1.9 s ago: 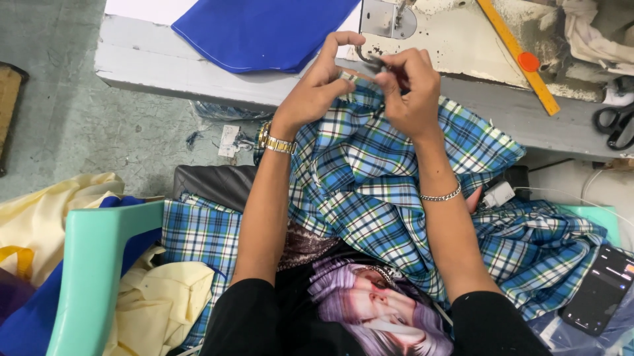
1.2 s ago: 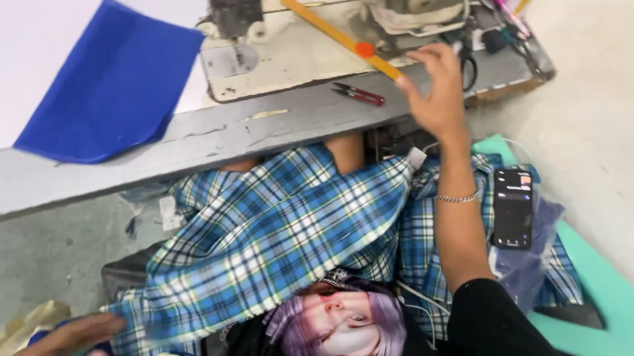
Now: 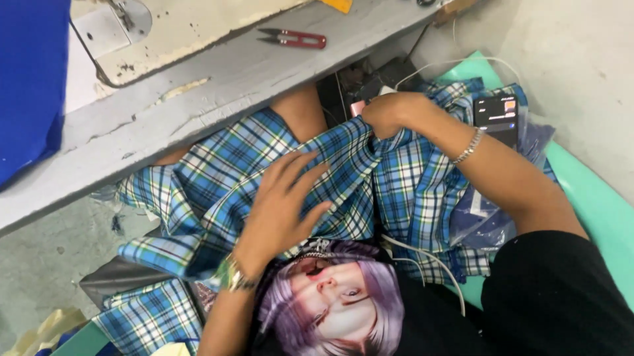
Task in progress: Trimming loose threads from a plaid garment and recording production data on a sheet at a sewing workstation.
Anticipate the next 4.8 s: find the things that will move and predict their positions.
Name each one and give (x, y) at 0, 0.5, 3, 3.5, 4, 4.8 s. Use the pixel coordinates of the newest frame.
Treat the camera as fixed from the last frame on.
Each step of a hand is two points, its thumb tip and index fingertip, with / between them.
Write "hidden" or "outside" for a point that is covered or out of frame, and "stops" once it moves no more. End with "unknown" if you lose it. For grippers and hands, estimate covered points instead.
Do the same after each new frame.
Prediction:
blue plaid garment: (267, 188) (255, 225) (253, 190) stops
white paper record sheet: hidden hidden (308, 179) (312, 183) (308, 155) (287, 187)
left hand: (322, 205)/(322, 170) (266, 260)/(274, 262) (303, 170)/(306, 179) (306, 172)/(310, 185) (300, 151)/(306, 147) (276, 172)/(280, 176)
right hand: (382, 133)/(385, 133) (380, 147)/(371, 147) unknown

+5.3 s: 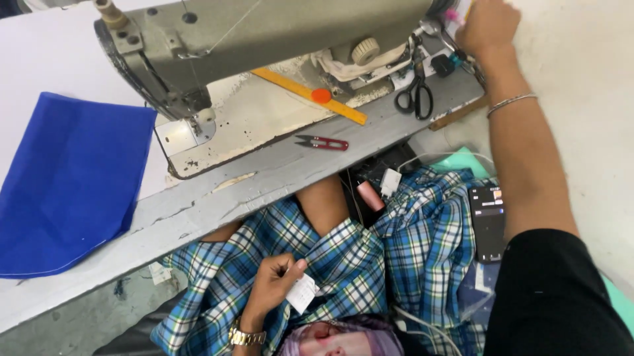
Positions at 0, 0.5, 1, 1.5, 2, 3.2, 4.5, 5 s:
white paper record sheet: (301, 292) (301, 305) (320, 324) (304, 331) (298, 341) (317, 312) (316, 273) (315, 284)
pink pen: (456, 19) (466, 146) (332, 249) (367, 222) (324, 276) (334, 265) (344, 231) (337, 242)
left hand: (304, 261)/(286, 281) (306, 268)/(298, 289) (327, 279)/(329, 287) (301, 284)/(310, 298) (305, 297)/(314, 286) (322, 269)/(324, 284) (296, 279)/(298, 267) (303, 275)/(302, 269)
right hand: (458, 27)/(477, 17) (445, 188)/(438, 179) (328, 247)/(318, 259) (371, 225)/(354, 216) (326, 273)/(329, 277) (345, 260)/(343, 268) (335, 247)/(334, 251) (321, 260)/(319, 257)

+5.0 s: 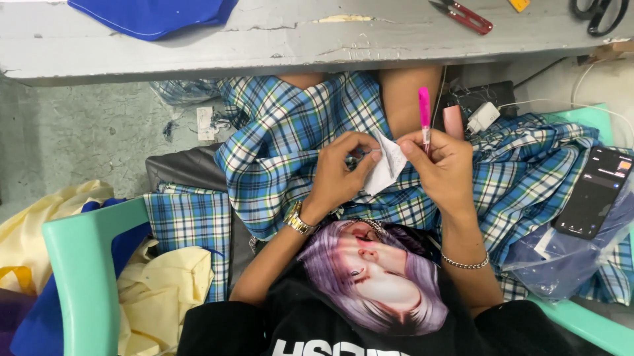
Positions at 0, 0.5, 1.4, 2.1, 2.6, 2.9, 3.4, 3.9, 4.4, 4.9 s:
white paper record sheet: (384, 163) (389, 155) (359, 145) (437, 104) (407, 37) (394, 33) outside (383, 1) outside outside
pink pen: (426, 131) (463, 113) (460, 139) (539, 76) outside (471, 117) (422, 156) (486, 95) (520, 0) outside
left hand: (376, 150)/(378, 142) (360, 145)/(358, 147) (349, 115)/(354, 120) (375, 164)/(387, 153) (406, 65)/(410, 26) (394, 51)/(395, 10) (395, 40)/outside (385, 17)/outside outside outside
right hand: (402, 141)/(400, 138) (436, 126)/(428, 123) (417, 149)/(436, 128) (473, 67)/(523, 64) outside (435, 108)/(455, 110) (399, 155)/(408, 160) (452, 91)/(467, 85) outside outside

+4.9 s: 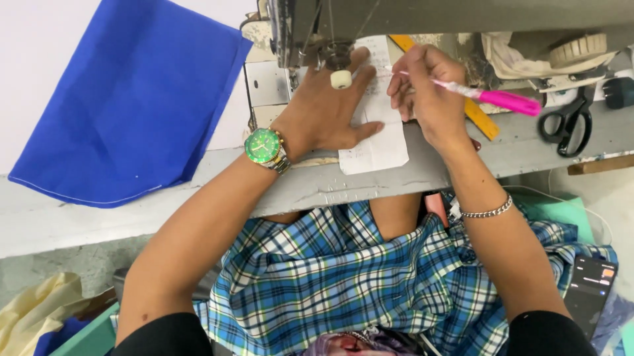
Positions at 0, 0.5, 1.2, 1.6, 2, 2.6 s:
pink pen: (468, 92) (468, 100) (475, 78) stops
right hand: (405, 56)/(397, 78) (392, 75)/(404, 82) (392, 65)/(408, 93) (395, 69)/(411, 96) stops

